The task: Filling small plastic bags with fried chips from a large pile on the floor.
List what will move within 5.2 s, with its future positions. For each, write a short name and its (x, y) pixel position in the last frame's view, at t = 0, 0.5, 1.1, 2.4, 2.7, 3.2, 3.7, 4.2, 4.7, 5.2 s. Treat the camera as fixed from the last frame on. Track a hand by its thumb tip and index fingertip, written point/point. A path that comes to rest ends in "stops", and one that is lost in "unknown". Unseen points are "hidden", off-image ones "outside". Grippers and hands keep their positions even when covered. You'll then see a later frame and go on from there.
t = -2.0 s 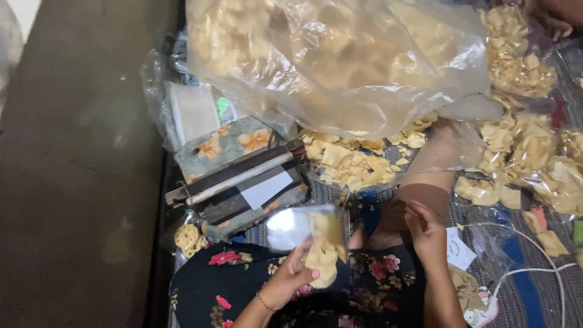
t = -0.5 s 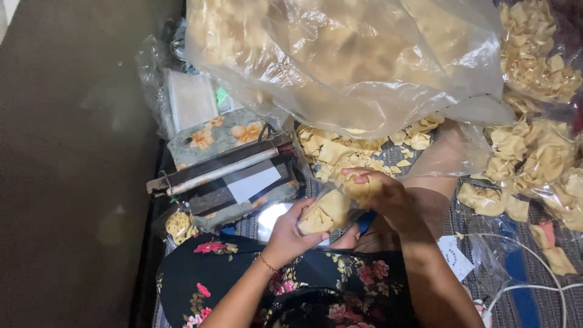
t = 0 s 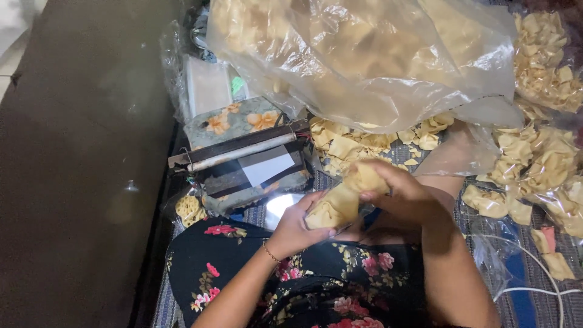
small clear plastic bag of chips: (333, 208) (329, 200) (340, 204) (315, 264) (322, 262) (306, 269) (291, 258) (308, 253) (324, 217) (344, 225)
handful of yellow fried chips: (366, 179) (366, 178) (352, 190) hidden hidden hidden hidden hidden hidden hidden
left hand: (334, 233)/(325, 193) (324, 226)/(312, 184) (332, 232)/(322, 188) (309, 235)/(318, 223) (317, 236)/(328, 232) (297, 239)/(297, 239) (291, 271)/(290, 238) (306, 277)/(303, 243) (325, 236)/(318, 199) (338, 245)/(332, 206)
right hand: (362, 194)/(352, 171) (380, 176)/(376, 184) (366, 180)/(354, 174) (337, 241)/(341, 241) (345, 248)/(349, 253) (368, 176)/(365, 173) (374, 154)/(372, 148) (363, 148)/(365, 138) (386, 163)/(390, 155) (374, 216)/(371, 216)

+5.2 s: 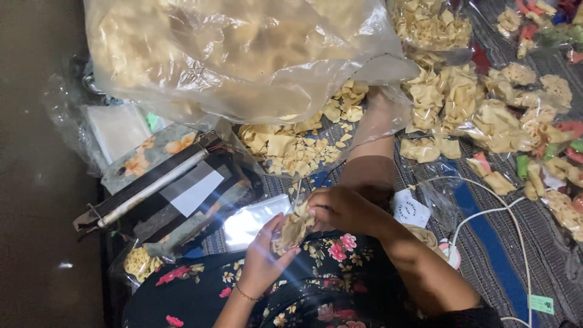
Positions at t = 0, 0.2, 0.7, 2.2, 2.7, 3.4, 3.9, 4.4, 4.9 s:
small clear plastic bag of chips: (292, 231) (297, 244) (292, 278) (257, 253) (251, 250) (254, 248) (254, 259) (243, 256) (246, 266)
left hand: (296, 252)/(278, 215) (298, 265)/(290, 223) (295, 285)/(292, 247) (254, 242)/(257, 227) (247, 249)/(241, 214) (225, 235)/(225, 227) (214, 243)/(203, 244) (205, 245)/(207, 233) (238, 255)/(222, 219)
right hand: (314, 213)/(313, 213) (318, 231)/(325, 235) (306, 268)/(303, 263) (263, 229)/(259, 229) (257, 235)/(251, 226) (279, 211)/(274, 205) (285, 218)/(290, 218) (261, 241)/(255, 217) (246, 234)/(249, 233)

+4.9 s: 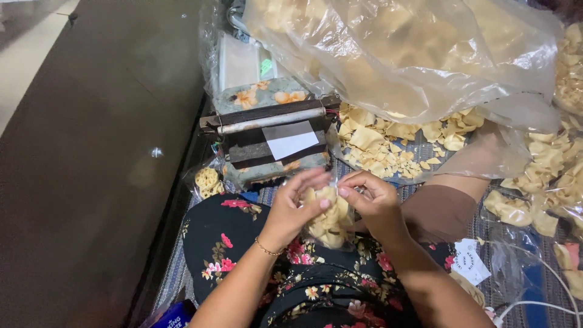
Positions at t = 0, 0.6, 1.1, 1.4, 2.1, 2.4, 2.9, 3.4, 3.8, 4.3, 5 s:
small clear plastic bag of chips: (329, 217) (326, 215) (316, 234) (328, 214) (317, 189) (299, 162) (291, 156) (291, 157) (297, 192) (313, 216) (313, 247)
left hand: (334, 202)/(324, 168) (306, 182)/(314, 176) (296, 177)/(300, 177) (299, 181)/(300, 172) (286, 183)/(294, 179) (270, 141)/(271, 144) (258, 131)/(260, 132) (258, 130)/(260, 131) (290, 180)/(292, 180) (295, 207)/(296, 204) (354, 269)/(357, 270)
right hand: (339, 191)/(341, 191) (348, 183)/(349, 186) (357, 199)/(360, 209) (364, 194)/(371, 204) (343, 192)/(341, 189) (320, 130)/(317, 128) (312, 120)/(312, 120) (313, 120)/(313, 120) (299, 177)/(299, 177) (330, 201)/(330, 197) (316, 235)/(333, 251)

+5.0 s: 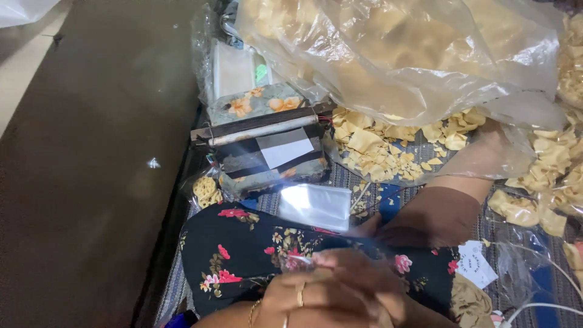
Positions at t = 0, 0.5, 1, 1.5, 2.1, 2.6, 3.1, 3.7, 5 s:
small clear plastic bag of chips: (305, 262) (333, 280) outside hidden hidden hidden hidden hidden hidden
left hand: (350, 283)/(352, 285) (355, 323)/(359, 324) (334, 223)/(334, 209) (306, 216)/(299, 192) (306, 219)/(296, 196) (308, 217)/(297, 194) (306, 211)/(296, 193) (302, 204)/(295, 190) (304, 211)/(315, 202)
right hand: (307, 251)/(325, 268) (357, 304)/(364, 287) (543, 199)/(538, 172) (354, 169)/(360, 145) (330, 137)/(328, 131) (363, 150)/(357, 133) (361, 158)/(356, 144) (367, 137)/(382, 113) (374, 145)/(380, 138)

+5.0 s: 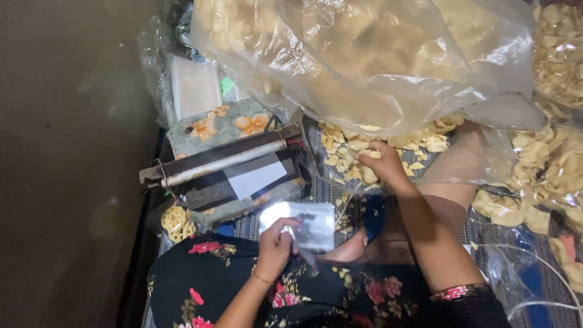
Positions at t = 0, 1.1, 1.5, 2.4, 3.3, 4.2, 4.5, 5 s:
small clear plastic bag of chips: (301, 246) (316, 233) (317, 244) (321, 248) (297, 236) (283, 232) (295, 234) (308, 289)
handful of yellow fried chips: (367, 164) (353, 211) (323, 221) (323, 239) hidden hidden hidden hidden
large square fried chips: hidden hidden (381, 183) (381, 183) (374, 164) (363, 158) (308, 223) (311, 238)
left hand: (288, 237)/(299, 228) (315, 223)/(319, 202) (315, 229)/(319, 201) (310, 241)/(320, 212) (285, 245)/(291, 219) (274, 240)/(279, 211) (282, 240)/(287, 207) (283, 255)/(286, 219)
right hand: (358, 158)/(363, 150) (341, 214)/(340, 191) (318, 240)/(319, 220) (338, 242)/(326, 235) (387, 163)/(392, 167) (362, 161)/(379, 142) (307, 221)/(305, 199) (311, 257)/(296, 223)

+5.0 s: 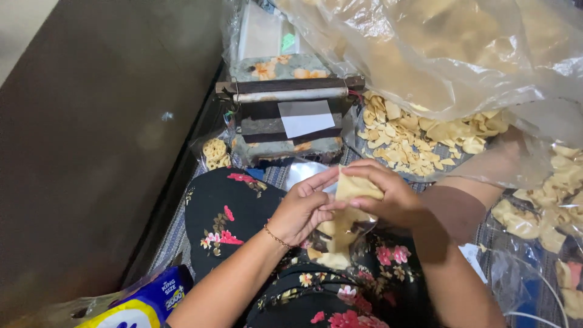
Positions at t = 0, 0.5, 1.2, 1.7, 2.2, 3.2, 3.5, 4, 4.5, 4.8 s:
small clear plastic bag of chips: (341, 232) (326, 245) (322, 249) (319, 252) (316, 252) (315, 224) (320, 223) (324, 223) (354, 232) (365, 239)
large square fried chips: (356, 188) (357, 193) (342, 198) (325, 232) hidden hidden hidden hidden hidden hidden
left hand: (326, 197)/(332, 170) (321, 251)/(330, 226) (325, 247)/(334, 225) (322, 223)/(329, 210) (315, 238)/(328, 221) (306, 242)/(312, 215) (310, 241)/(318, 214) (320, 237)/(323, 209) (348, 246)/(350, 215) (346, 250)/(350, 220)
right hand: (351, 205)/(343, 173) (368, 190)/(366, 175) (351, 188)/(345, 179) (333, 221)/(330, 221) (353, 213)/(345, 199) (398, 142)/(401, 139) (375, 153)/(375, 129) (411, 140)/(413, 142) (412, 197)/(413, 192) (414, 234)/(402, 218)

